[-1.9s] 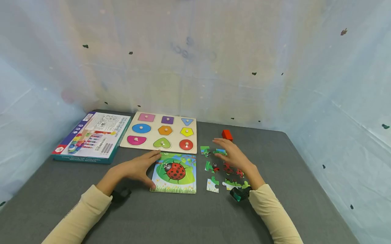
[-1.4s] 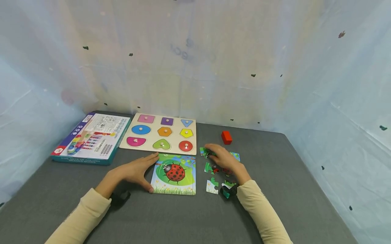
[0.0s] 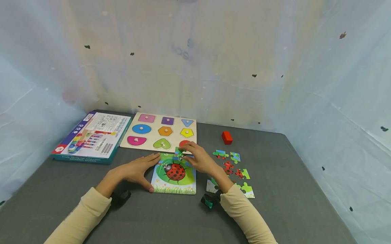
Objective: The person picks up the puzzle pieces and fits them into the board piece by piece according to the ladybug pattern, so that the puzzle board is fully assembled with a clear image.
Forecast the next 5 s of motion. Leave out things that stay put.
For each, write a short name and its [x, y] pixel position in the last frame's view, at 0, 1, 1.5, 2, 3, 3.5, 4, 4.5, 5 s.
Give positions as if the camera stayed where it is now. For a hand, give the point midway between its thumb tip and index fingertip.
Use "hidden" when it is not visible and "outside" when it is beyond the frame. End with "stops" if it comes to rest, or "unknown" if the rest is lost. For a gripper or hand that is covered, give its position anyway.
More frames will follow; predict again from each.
green leaf corner jigsaw piece: [178, 152] [165, 158] stops
right hand: [178, 155] [163, 162] [163, 163] [163, 163] [194, 152] [214, 151] [219, 155] [219, 156] [215, 155]

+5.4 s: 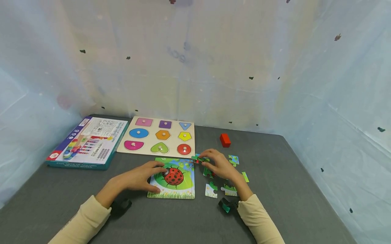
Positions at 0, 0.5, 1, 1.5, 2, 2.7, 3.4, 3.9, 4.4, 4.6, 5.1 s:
green and blue edge jigsaw piece: [199, 159] [181, 161] [174, 164] stops
right hand: [198, 162] [181, 164] [174, 168] [171, 169] [170, 170] [172, 178] [176, 174] [211, 160] [230, 161] [230, 161] [226, 159]

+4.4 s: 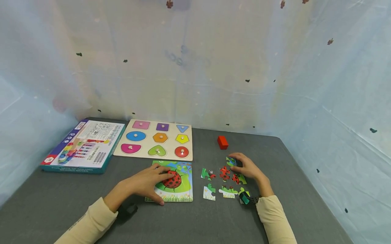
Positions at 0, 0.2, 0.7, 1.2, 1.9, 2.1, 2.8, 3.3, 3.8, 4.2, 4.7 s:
blue sky corner jigsaw piece: [231, 162] [231, 162] [228, 159] [203, 162] [183, 166] stops
left hand: [167, 190] [167, 190] [168, 189] [169, 184] [170, 183] [170, 184] [174, 180] [177, 183] [172, 184] [162, 186] [158, 186]
right hand: [228, 163] [228, 163] [224, 161] [198, 165] [178, 174] stops

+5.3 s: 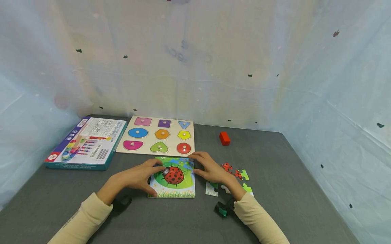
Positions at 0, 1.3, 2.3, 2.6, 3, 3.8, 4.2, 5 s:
ladybug head jigsaw piece: hidden [203, 167] [161, 175] stops
right hand: [188, 166] [198, 169] [158, 178] [156, 179] [156, 180] [163, 182] stops

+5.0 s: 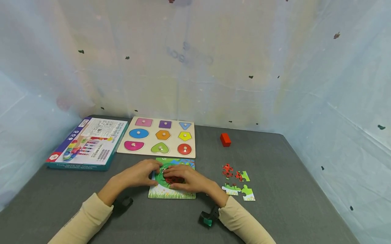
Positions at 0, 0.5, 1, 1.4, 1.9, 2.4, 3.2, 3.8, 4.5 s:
right hand: [164, 183] [164, 181] [164, 181] [165, 180] [198, 169] [224, 172] [227, 174] [225, 175] [220, 172]

